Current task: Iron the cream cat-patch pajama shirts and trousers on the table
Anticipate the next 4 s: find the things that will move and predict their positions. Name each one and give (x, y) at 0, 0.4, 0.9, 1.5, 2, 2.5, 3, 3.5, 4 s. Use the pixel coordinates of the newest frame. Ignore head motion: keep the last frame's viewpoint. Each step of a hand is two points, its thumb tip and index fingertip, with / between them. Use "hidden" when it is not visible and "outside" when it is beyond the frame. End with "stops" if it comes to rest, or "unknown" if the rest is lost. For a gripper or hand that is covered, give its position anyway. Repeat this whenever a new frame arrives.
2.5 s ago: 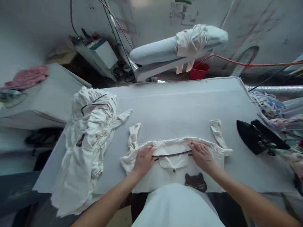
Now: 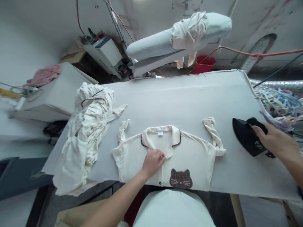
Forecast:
black steam iron: (249, 136) (194, 152) (172, 156) (161, 131) (145, 142) (131, 139) (164, 167) (268, 178) hidden
cream cat-patch pajama shirt: (169, 161) (165, 163) (153, 162) (154, 163) (146, 163) (144, 162) (155, 156) (168, 159) outside
left hand: (164, 157)/(162, 159) (174, 127)/(172, 130) (173, 128)/(174, 127) (146, 130)/(150, 128) (126, 145)/(124, 147) (122, 139)/(123, 141) (147, 123)/(147, 124) (145, 188)/(143, 187) outside
right hand: (253, 126)/(259, 126) (188, 143)/(193, 146) (165, 148)/(170, 152) (150, 140)/(158, 141) (141, 135)/(148, 138) (124, 145)/(133, 144) (162, 180)/(169, 179) (258, 162)/(259, 162) unknown

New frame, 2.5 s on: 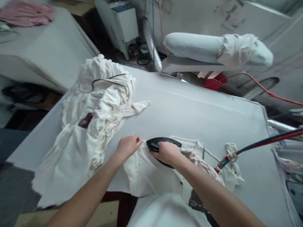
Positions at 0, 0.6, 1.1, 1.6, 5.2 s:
black steam iron: (162, 148) (198, 191) (291, 213) hidden (289, 205)
cream cat-patch pajama shirt: (170, 177) (180, 171) (187, 174) outside hidden
cream cat-patch pajama shirt: (97, 117) (97, 117) (97, 117) (97, 117) (147, 160)
left hand: (144, 142)/(143, 144) (175, 131)/(174, 132) (162, 204)/(157, 200) outside (196, 163)/(186, 166)
right hand: (154, 153)/(161, 153) (198, 206)/(202, 205) (283, 202)/(278, 200) unknown

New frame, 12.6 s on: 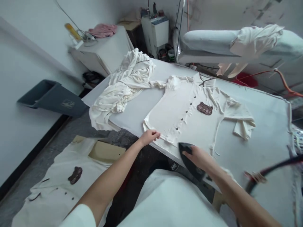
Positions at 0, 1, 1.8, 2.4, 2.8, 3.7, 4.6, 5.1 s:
black steam iron: (192, 161) (148, 128) (188, 154) (264, 161) stops
cream cat-patch pajama shirt: (187, 113) (175, 103) (179, 107) (173, 131) (172, 137) (173, 129) (171, 132) (169, 136)
left hand: (160, 133)/(158, 137) (134, 107)/(137, 107) (151, 112)/(151, 112) (130, 127)/(130, 130) (144, 132)/(147, 128) (175, 101)/(176, 102) (173, 108)/(170, 110) (169, 116)/(168, 118)
right hand: (184, 152)/(188, 155) (135, 124)/(141, 125) (178, 145)/(181, 147) unknown

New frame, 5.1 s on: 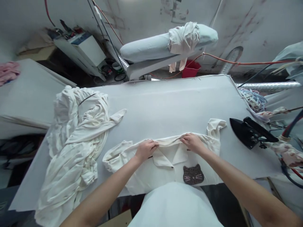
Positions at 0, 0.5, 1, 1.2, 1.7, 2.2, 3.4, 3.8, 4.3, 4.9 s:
black steam iron: (249, 132) (249, 132) (249, 132) (249, 132) (249, 132) (249, 132) (185, 140) (170, 135) (169, 157) (144, 145)
cream cat-patch pajama shirt: (170, 165) (169, 163) (163, 162) (167, 160) (178, 159) (178, 160) (169, 160) (168, 162) (158, 165) (160, 166)
left hand: (157, 145)/(158, 146) (153, 141)/(156, 138) (145, 137)/(143, 139) (167, 130)/(166, 137) (180, 127)/(179, 131) (172, 154)/(172, 147) (173, 124)/(174, 124) (150, 133)/(151, 134) (153, 132)/(154, 131) (121, 155)/(115, 162)
right hand: (182, 139)/(181, 140) (181, 134)/(177, 133) (153, 131)/(152, 137) (190, 131)/(187, 127) (211, 136)/(212, 139) (247, 120)/(245, 116) (179, 128)/(182, 132) (160, 140)/(163, 137) (154, 154)/(159, 155) (128, 156)/(134, 152)

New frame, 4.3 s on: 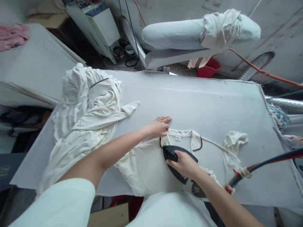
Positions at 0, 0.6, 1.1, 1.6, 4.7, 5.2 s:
black steam iron: (179, 163) (150, 145) (194, 132) (203, 190) (273, 185) hidden
cream cat-patch pajama shirt: (168, 169) (169, 171) (179, 163) (179, 165) hidden hidden
left hand: (166, 132)/(168, 132) (128, 150)/(122, 156) (166, 127)/(164, 129) (161, 147)/(161, 148) unknown
right hand: (168, 159)/(173, 161) (139, 155)/(145, 150) (189, 124)/(193, 128) (200, 197)/(203, 196) unknown

